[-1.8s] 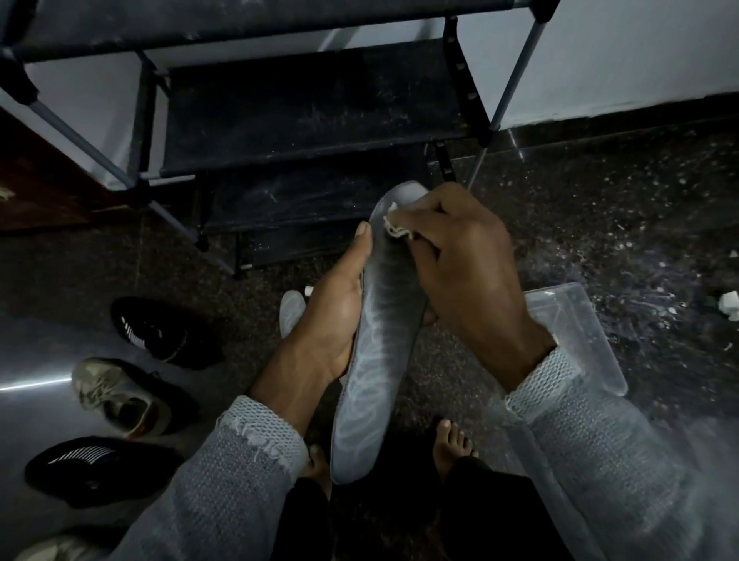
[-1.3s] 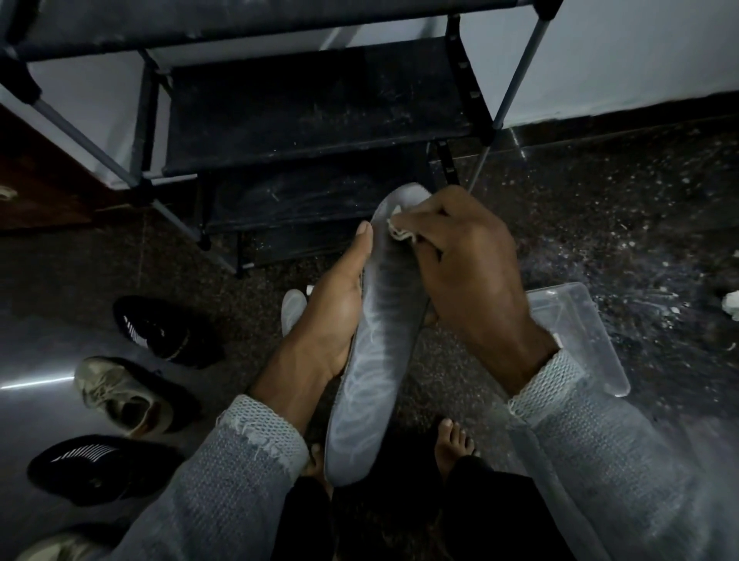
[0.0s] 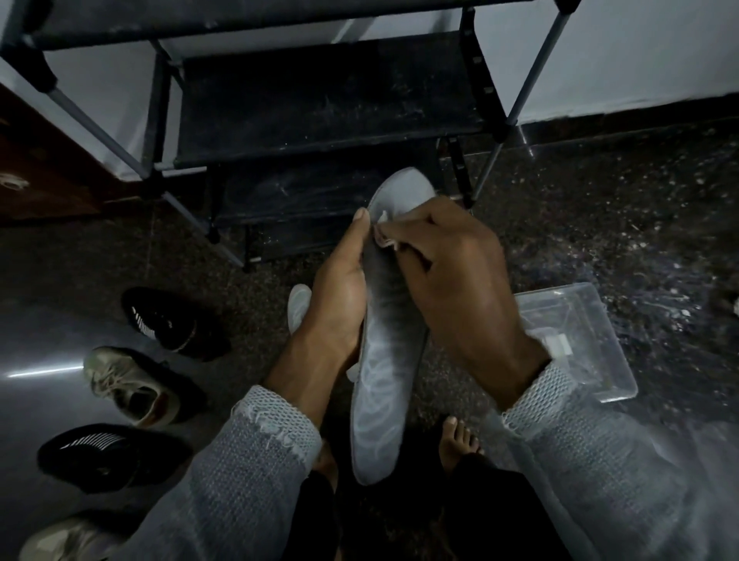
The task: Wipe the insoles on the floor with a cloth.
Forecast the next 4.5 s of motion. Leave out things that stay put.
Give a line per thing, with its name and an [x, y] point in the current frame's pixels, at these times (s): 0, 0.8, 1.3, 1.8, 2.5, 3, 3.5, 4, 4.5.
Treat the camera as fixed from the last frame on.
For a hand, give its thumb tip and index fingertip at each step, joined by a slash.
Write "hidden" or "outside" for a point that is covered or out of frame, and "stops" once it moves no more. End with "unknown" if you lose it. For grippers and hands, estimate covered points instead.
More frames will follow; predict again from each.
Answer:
gray insole: [391, 324] [393, 313] [393, 314] [394, 318] [380, 306] [381, 305] [387, 306] [392, 292] [392, 275]
small white cloth: [385, 232] [391, 220] [386, 223] [382, 232] [379, 243] [386, 242] [385, 245] [423, 216] [405, 227]
left hand: [367, 214]/[414, 226] [364, 209]/[412, 219] [363, 209]/[411, 219] [365, 212]/[409, 224] [350, 202]/[402, 216] [350, 205]/[401, 219] [356, 207]/[397, 218] [351, 201]/[405, 212] [356, 205]/[410, 220]
right hand: [394, 231]/[386, 230] [402, 213]/[389, 211] [397, 218]/[385, 221] [393, 225]/[379, 226] [393, 241]/[379, 239] [395, 234]/[385, 237] [396, 241]/[381, 237] [418, 215]/[418, 200] [410, 228]/[402, 215]

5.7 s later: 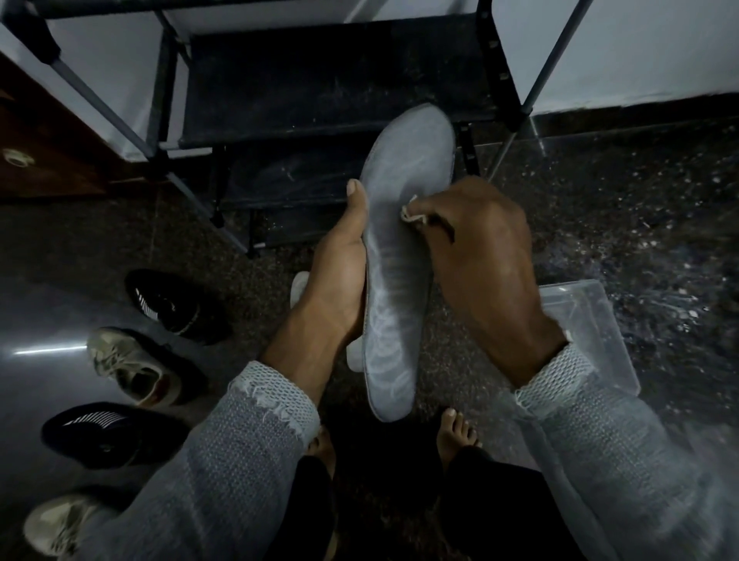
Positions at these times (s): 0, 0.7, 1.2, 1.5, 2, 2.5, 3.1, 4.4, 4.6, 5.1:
gray insole: [398, 261] [383, 271] [380, 270] [392, 271] [390, 273] [384, 272] [382, 253] [386, 219] stops
small white cloth: [411, 213] [374, 247] [369, 248] [384, 234] [377, 241] [372, 249] [416, 221] [378, 243] [409, 227] [391, 240]
left hand: [358, 186]/[417, 206] [358, 188]/[409, 208] [355, 188]/[406, 207] [368, 192]/[412, 209] [364, 190]/[406, 208] [359, 189]/[407, 208] [343, 180]/[395, 191] [360, 194]/[408, 212] stops
right hand: [420, 208]/[407, 208] [386, 248]/[377, 244] [382, 244]/[370, 244] [397, 229]/[386, 225] [391, 239]/[375, 235] [383, 240]/[369, 243] [413, 221]/[409, 206] [394, 239]/[376, 238] [420, 224]/[404, 220] [404, 235]/[387, 235]

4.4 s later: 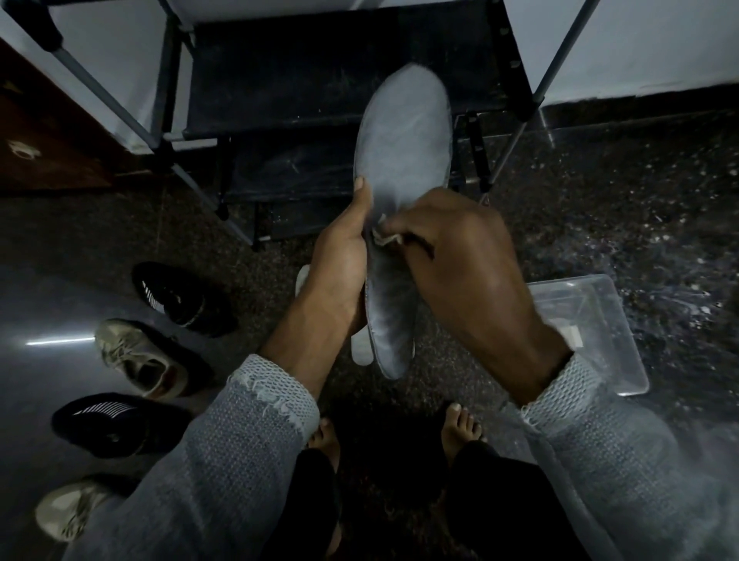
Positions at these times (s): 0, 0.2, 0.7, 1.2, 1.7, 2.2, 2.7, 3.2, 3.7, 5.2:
gray insole: [393, 211] [394, 214] [393, 214] [391, 212] [387, 213] [387, 215] [389, 215] [390, 208] [402, 182] [388, 178]
small white cloth: [385, 235] [416, 218] [397, 232] [377, 239] [376, 245] [382, 248] [396, 250] [421, 219] [437, 192] [372, 247]
left hand: [366, 184]/[415, 203] [367, 183]/[413, 203] [365, 184]/[413, 205] [366, 185]/[412, 202] [362, 186]/[411, 202] [363, 184]/[408, 200] [347, 205]/[388, 227] [365, 179]/[410, 198] [377, 184]/[419, 205] [356, 180]/[411, 196]
right hand: [401, 230]/[383, 230] [428, 215]/[412, 212] [411, 227]/[394, 226] [393, 234]/[370, 232] [391, 241]/[369, 242] [401, 242]/[377, 244] [412, 242]/[386, 244] [417, 222]/[414, 209] [436, 188]/[437, 175] [397, 236]/[376, 239]

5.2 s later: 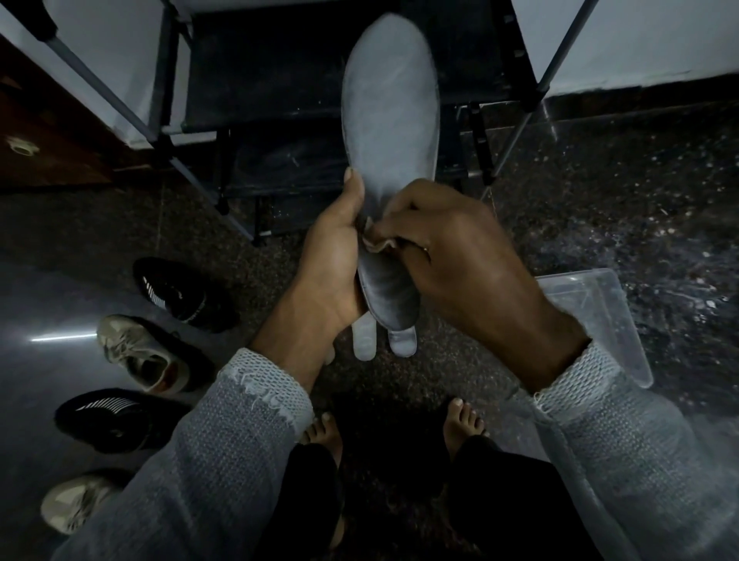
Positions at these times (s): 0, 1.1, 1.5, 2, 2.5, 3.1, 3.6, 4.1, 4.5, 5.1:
gray insole: [390, 170] [400, 174] [394, 171] [397, 168] [393, 166] [392, 164] [391, 150] [392, 150] [401, 155] [415, 153]
small white cloth: [374, 241] [406, 218] [397, 226] [406, 223] [397, 224] [420, 207] [403, 228] [395, 221] [394, 222] [410, 195]
left hand: [357, 171]/[414, 189] [366, 178]/[420, 195] [365, 175]/[417, 186] [366, 175]/[415, 191] [360, 171]/[405, 191] [363, 163]/[402, 191] [359, 174]/[406, 188] [363, 173]/[418, 188] [375, 181]/[428, 195] [390, 184]/[439, 195]
right hand: [400, 229]/[377, 232] [417, 207]/[405, 209] [404, 214]/[391, 219] [416, 217]/[402, 218] [401, 226]/[385, 217] [413, 205]/[412, 189] [415, 219]/[393, 220] [410, 214]/[389, 214] [413, 217]/[393, 219] [426, 190]/[412, 189]

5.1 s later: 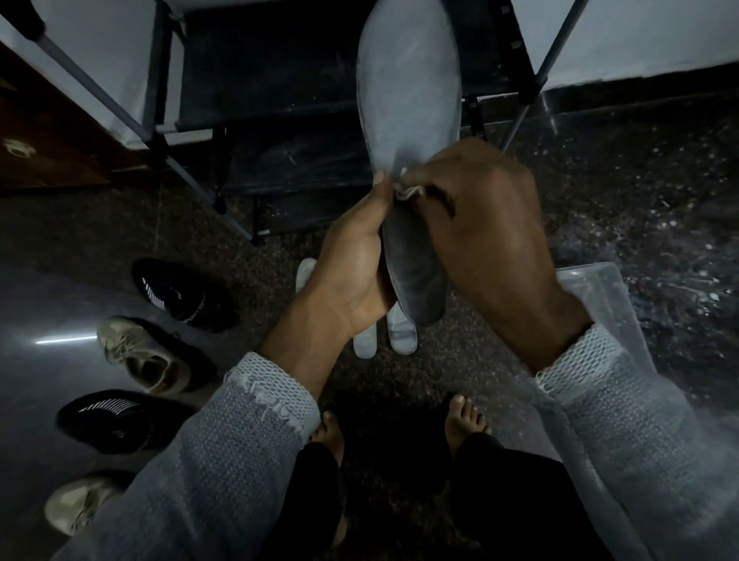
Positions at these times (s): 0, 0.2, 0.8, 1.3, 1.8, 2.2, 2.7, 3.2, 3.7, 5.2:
gray insole: [410, 147] [409, 150] [420, 149] [414, 161] [421, 177] [414, 163] [407, 174] [400, 173] [403, 209] [392, 257]
small white cloth: [405, 190] [418, 198] [411, 187] [425, 173] [440, 176] [422, 183] [428, 179] [417, 198] [418, 184] [422, 198]
left hand: [385, 178]/[435, 189] [381, 178]/[421, 188] [396, 187]/[432, 192] [399, 191]/[429, 198] [391, 192]/[425, 204] [388, 183]/[424, 194] [385, 186]/[423, 201] [375, 175]/[417, 190] [375, 180]/[410, 182] [368, 172]/[396, 173]
right hand: [421, 184]/[408, 183] [434, 190]/[419, 194] [424, 176]/[411, 182] [440, 166]/[429, 172] [457, 170]/[437, 171] [435, 177]/[418, 182] [430, 184]/[422, 171] [416, 200]/[410, 186] [434, 179]/[419, 179] [420, 196]/[411, 185]

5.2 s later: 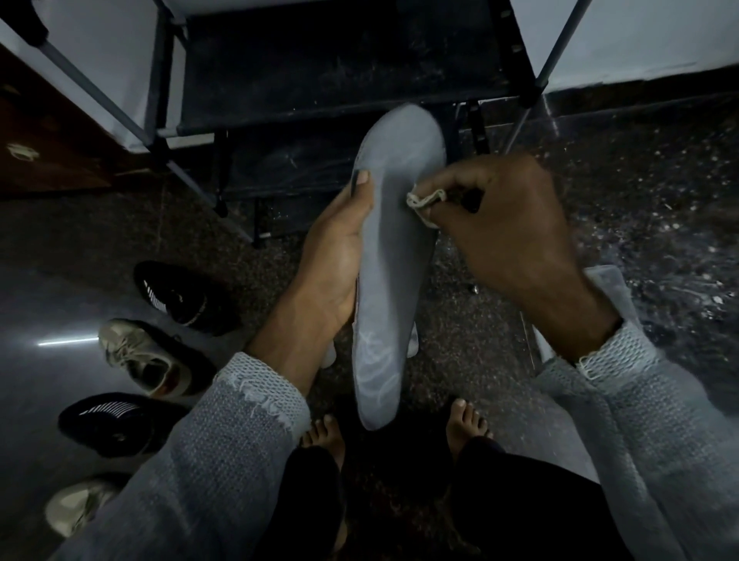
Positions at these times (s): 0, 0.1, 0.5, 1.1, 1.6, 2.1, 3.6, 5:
gray insole: [393, 261] [398, 257] [413, 276] [403, 283] [410, 288] [399, 284] [381, 272] [367, 149]
small white cloth: [423, 202] [428, 191] [419, 182] [405, 194] [411, 187] [400, 203] [370, 238] [387, 217]
left hand: [368, 177]/[397, 177] [369, 179]/[397, 175] [394, 189]/[418, 189] [387, 185]/[415, 193] [398, 193]/[417, 192] [381, 187]/[418, 193] [353, 170]/[400, 186] [331, 168]/[400, 176]
right hand: [420, 201]/[412, 190] [431, 187]/[419, 175] [434, 177]/[417, 176] [424, 189]/[407, 186] [427, 181]/[413, 181] [417, 195]/[397, 199] [390, 232]/[365, 235] [402, 211]/[383, 213]

